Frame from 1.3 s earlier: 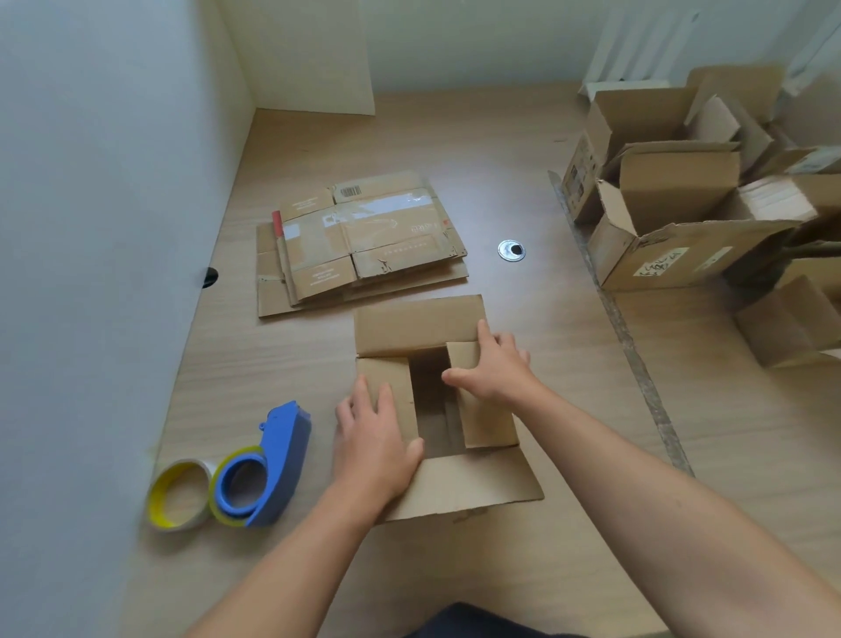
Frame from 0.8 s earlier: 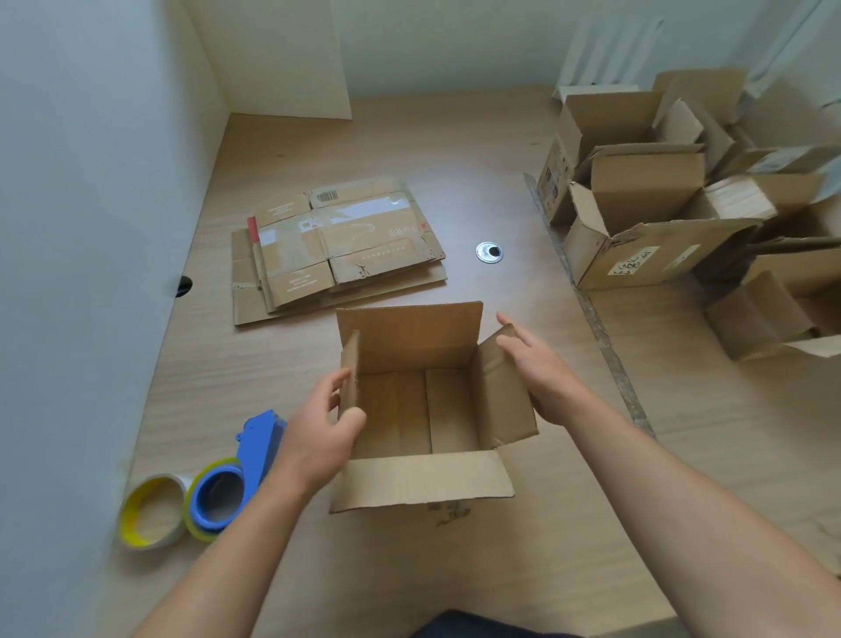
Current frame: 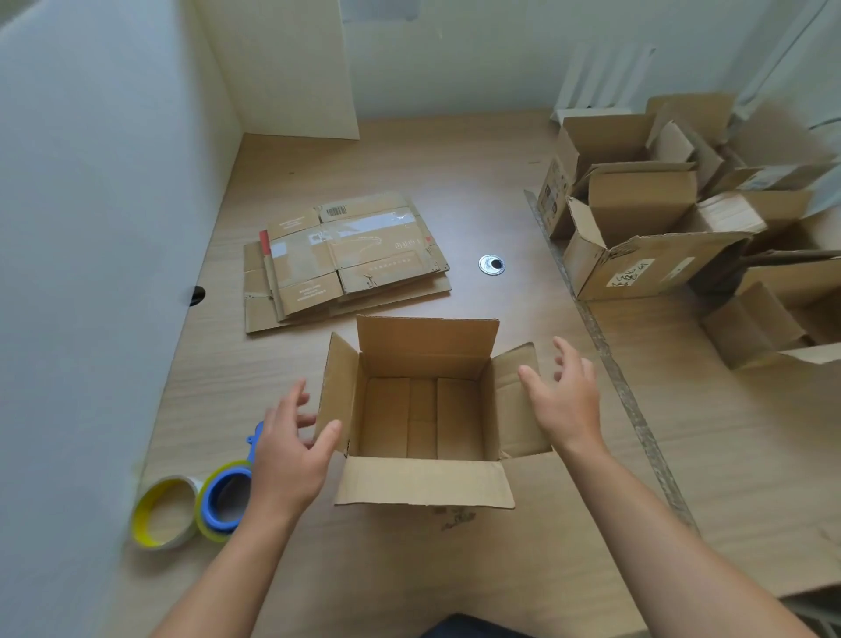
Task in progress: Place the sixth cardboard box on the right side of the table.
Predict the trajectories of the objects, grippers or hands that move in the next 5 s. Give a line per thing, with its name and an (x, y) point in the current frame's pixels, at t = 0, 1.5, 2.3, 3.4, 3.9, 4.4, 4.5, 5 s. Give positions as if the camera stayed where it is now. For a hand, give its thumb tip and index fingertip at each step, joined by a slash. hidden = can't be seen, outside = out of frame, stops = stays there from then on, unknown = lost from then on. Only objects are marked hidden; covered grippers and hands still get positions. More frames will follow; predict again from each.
cardboard box with green print: (423, 414) (431, 390) (488, 370) (677, 335) (663, 329) (681, 323) (683, 320) (690, 319)
left hand: (334, 421)/(305, 379) (368, 430)/(343, 377) (430, 388)/(427, 372) (614, 365)/(600, 327) (657, 383)/(628, 336) (691, 376)/(643, 330) (689, 376)/(642, 328) (595, 342)/(581, 307)
right hand: (524, 364)/(551, 341) (455, 470)/(481, 417) (530, 410)/(557, 372) (759, 370)/(768, 333) (735, 367)/(751, 340) (750, 345)/(763, 333) (760, 342)/(778, 327) (745, 299)/(731, 299)

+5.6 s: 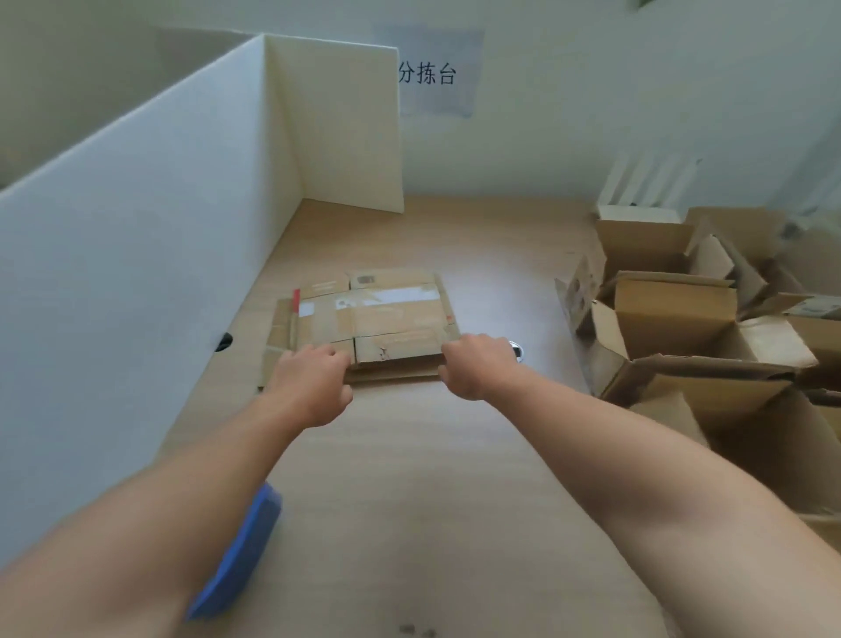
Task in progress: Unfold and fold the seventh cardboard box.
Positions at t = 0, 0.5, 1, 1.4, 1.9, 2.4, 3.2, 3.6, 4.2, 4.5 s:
cardboard box with barcode and old tape strip: (376, 318) (367, 317) (371, 324) (377, 316) (447, 455) (452, 535) (435, 523) (443, 527) (464, 542) (421, 564)
left hand: (347, 380)/(344, 366) (314, 329)/(308, 318) (323, 330)/(299, 320) (341, 319)/(303, 300) (391, 531)/(360, 424) outside/(387, 557) (394, 512)/(350, 424) (387, 528)/(376, 480) (412, 555)/(392, 510) (365, 569)/(350, 527)
right hand: (447, 361)/(455, 364) (414, 308)/(429, 306) (421, 303)/(443, 300) (425, 312)/(438, 301) (517, 468)/(533, 408) (532, 609)/(532, 537) (502, 532)/(527, 466) (510, 515)/(527, 456) (520, 509)/(525, 453) (483, 556)/(483, 501)

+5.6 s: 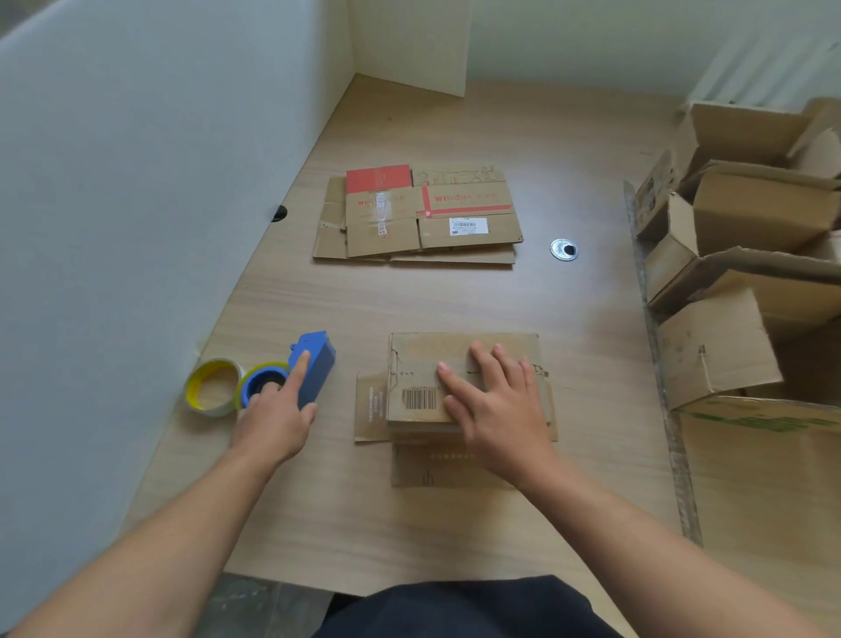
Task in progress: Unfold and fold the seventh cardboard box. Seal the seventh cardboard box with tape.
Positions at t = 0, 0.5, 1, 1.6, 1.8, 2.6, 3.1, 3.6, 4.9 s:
blue tape dispenser: (289, 378) (298, 377) (312, 376) (397, 368) (429, 374) (452, 375) (455, 377) (454, 376) (392, 365)
left hand: (313, 397)/(297, 346) (314, 396)/(305, 350) (329, 382)/(312, 336) (386, 403)/(413, 355) (414, 409)/(455, 370) (438, 407)/(481, 364) (439, 409)/(484, 363) (439, 409)/(484, 364) (402, 362)/(435, 329)
right hand: (447, 395)/(441, 363) (443, 393)/(435, 360) (444, 395)/(438, 363) (479, 368)/(477, 329) (487, 368)/(489, 327) (583, 357)/(577, 364) (558, 367)/(565, 374) (535, 369)/(530, 380) (520, 354)/(516, 342)

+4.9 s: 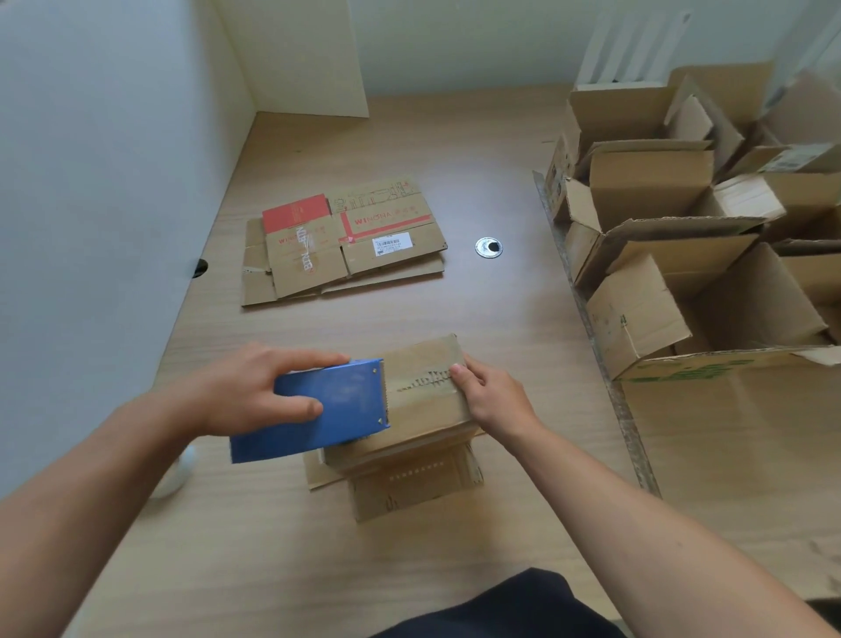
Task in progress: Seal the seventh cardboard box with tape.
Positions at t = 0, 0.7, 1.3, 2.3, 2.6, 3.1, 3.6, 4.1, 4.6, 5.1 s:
cardboard box with barcode and old tape strip: (407, 418) (403, 417) (407, 415) (469, 381) (469, 378) (469, 378) (472, 378) (471, 380) (452, 374) (436, 373)
blue tape dispenser: (313, 410) (203, 443) (245, 445) (370, 471) (379, 476) (356, 491) (366, 480) (356, 466) (329, 437) (344, 434)
left hand: (320, 406)/(353, 363) (215, 437)/(256, 394) (260, 435)/(286, 402) (371, 461)/(377, 415) (376, 466)/(375, 417) (353, 482)/(362, 438) (371, 472)/(382, 429) (354, 450)/(351, 405) (337, 464)/(332, 410) (349, 466)/(361, 426)
right hand: (455, 363)/(451, 350) (456, 365)/(449, 357) (451, 356)/(446, 347) (407, 402)/(418, 350) (409, 401)/(419, 349) (415, 395)/(418, 350) (424, 392)/(418, 352) (417, 422)/(417, 355) (437, 419)/(404, 375) (434, 397)/(418, 355)

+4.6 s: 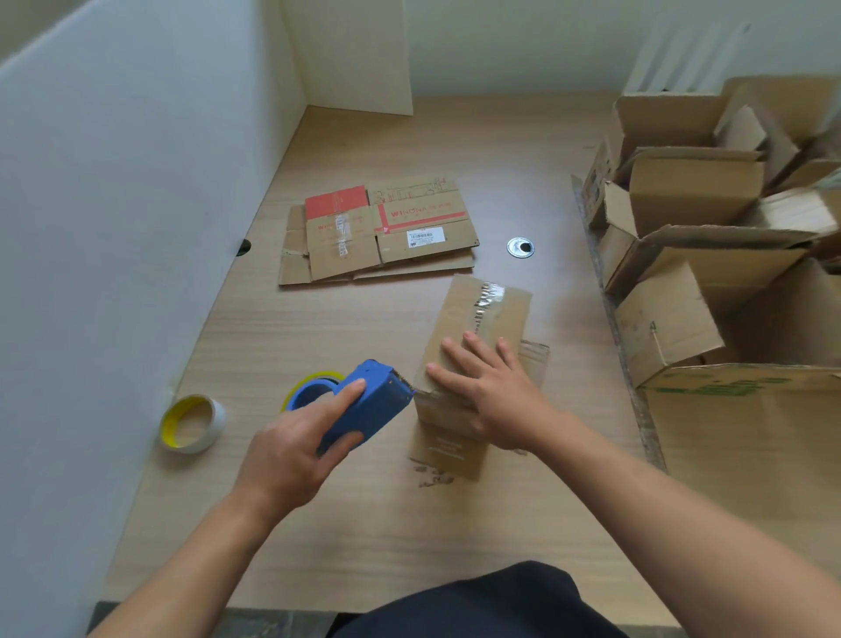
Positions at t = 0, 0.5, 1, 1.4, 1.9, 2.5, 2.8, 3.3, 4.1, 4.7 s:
cardboard box with barcode and old tape strip: (473, 366) (458, 364) (458, 364) (458, 364) (458, 364) (458, 364) (458, 364) (458, 364) (458, 364) (458, 356)
blue tape dispenser: (352, 405) (367, 403) (392, 418) (390, 432) (336, 429) (351, 409) (371, 402) stops
left hand: (358, 431)/(357, 381) (369, 434)/(384, 396) (383, 452)/(403, 404) (374, 455)/(399, 382) (349, 420)/(379, 386) (366, 401)/(393, 374) (384, 394)/(411, 372) stops
right hand: (455, 404)/(427, 359) (455, 379)/(443, 338) (429, 373)/(425, 376) (446, 384)/(455, 395) (525, 388)/(535, 406) (517, 392)/(523, 408) (537, 388)/(535, 397) (521, 392)/(522, 398) (523, 399)/(518, 417) (511, 389)/(518, 392)

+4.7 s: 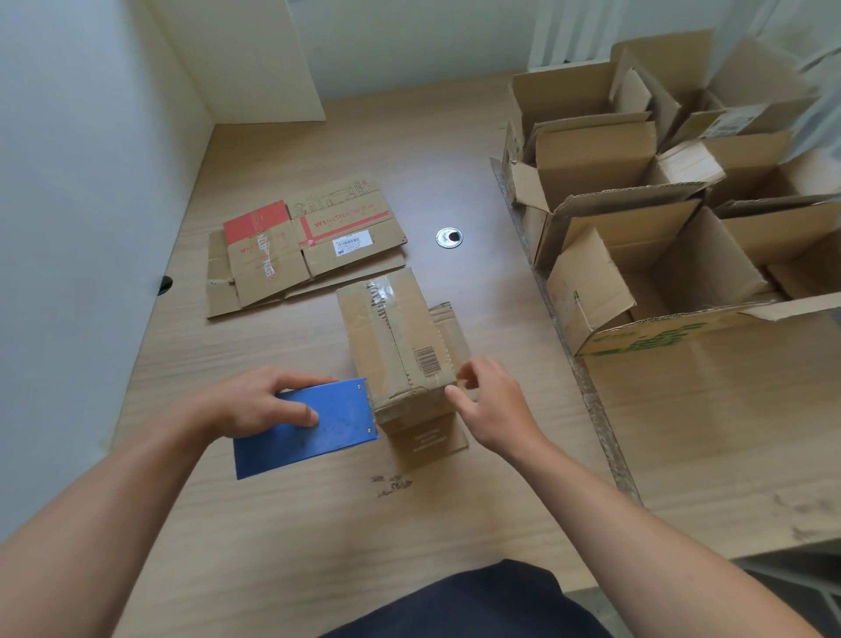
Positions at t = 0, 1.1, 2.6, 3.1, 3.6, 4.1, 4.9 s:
cardboard box with barcode and old tape strip: (401, 358) (400, 356) (405, 348) (417, 349) (422, 351) (430, 353) (423, 350)
blue tape dispenser: (305, 428) (310, 432) (319, 417) (309, 434) (297, 418) (293, 411) (278, 407)
left hand: (316, 417)/(344, 387) (317, 422)/(341, 386) (341, 410)/(336, 363) (312, 413)/(304, 369) (296, 398)/(287, 353) (290, 396)/(282, 349) (276, 395)/(265, 347)
right hand: (446, 384)/(454, 385) (392, 402)/(377, 368) (380, 399)/(371, 363) (385, 412)/(384, 370) (393, 391)/(393, 322) (397, 386)/(391, 327) (373, 408)/(373, 340)

